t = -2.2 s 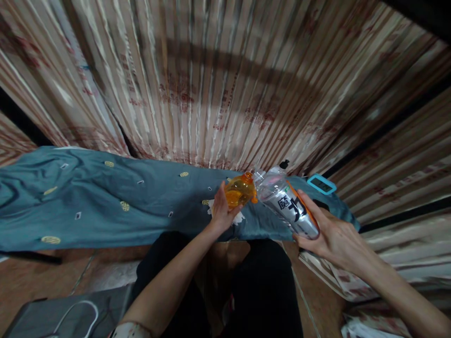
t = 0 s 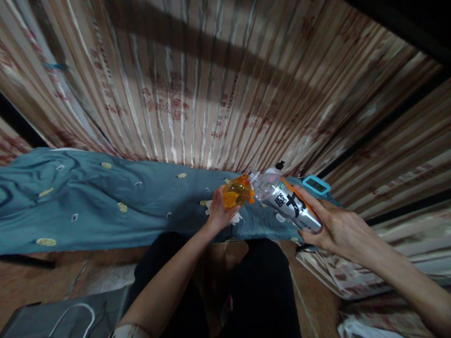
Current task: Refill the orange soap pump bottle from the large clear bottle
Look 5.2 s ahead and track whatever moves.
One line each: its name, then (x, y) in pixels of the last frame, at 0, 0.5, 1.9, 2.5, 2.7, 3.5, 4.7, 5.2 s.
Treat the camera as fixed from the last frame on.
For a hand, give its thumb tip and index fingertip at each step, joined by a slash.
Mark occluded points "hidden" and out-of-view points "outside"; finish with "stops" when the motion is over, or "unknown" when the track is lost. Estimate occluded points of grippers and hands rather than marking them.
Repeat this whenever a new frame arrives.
large clear plastic bottle with orange label: (288, 202) (287, 203) (265, 208) (264, 209) (267, 211) (323, 237) (281, 231) (289, 236)
right hand: (304, 224)/(297, 187) (301, 226)/(297, 189) (256, 216)/(262, 211) (254, 219)/(259, 216) (259, 227)/(261, 224) (334, 285)/(313, 248) (313, 261)/(290, 248) (326, 273)/(303, 251)

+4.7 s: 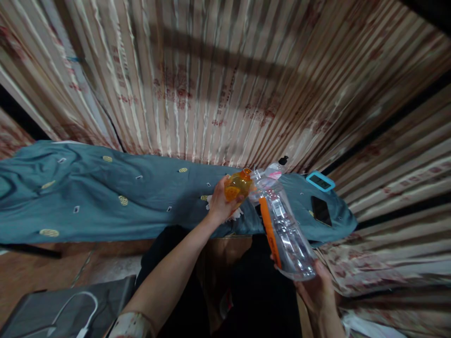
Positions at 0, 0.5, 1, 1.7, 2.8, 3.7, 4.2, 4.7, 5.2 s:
large clear plastic bottle with orange label: (282, 227) (290, 232) (295, 231) (303, 230) hidden (315, 229) stops
right hand: (314, 258)/(290, 244) (327, 269)/(304, 247) (336, 268)/(307, 248) (345, 265)/(320, 241) unknown

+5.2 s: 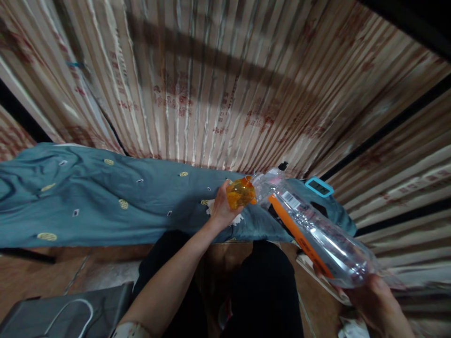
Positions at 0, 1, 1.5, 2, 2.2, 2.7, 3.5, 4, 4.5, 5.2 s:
large clear plastic bottle with orange label: (316, 233) (316, 232) (315, 231) (315, 231) (315, 231) (313, 232) (310, 235) (304, 238) stops

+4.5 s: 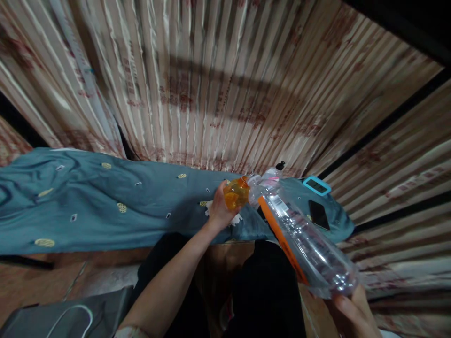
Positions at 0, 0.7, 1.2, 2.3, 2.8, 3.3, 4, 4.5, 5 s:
right hand: (327, 290)/(323, 258) (325, 287)/(322, 257) (327, 286)/(320, 255) (336, 280)/(323, 251) (332, 284)/(325, 252) unknown

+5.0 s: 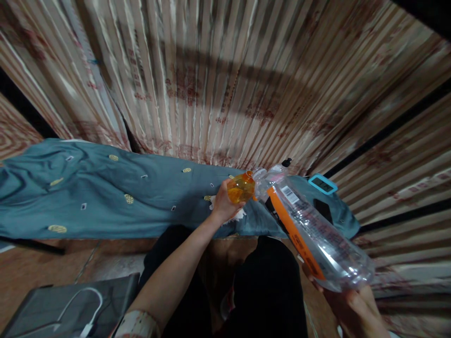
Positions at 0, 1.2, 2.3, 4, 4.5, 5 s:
right hand: (346, 285)/(329, 246) (342, 278)/(327, 255) (339, 284)/(322, 257) (342, 279)/(323, 250) (336, 275)/(319, 245) unknown

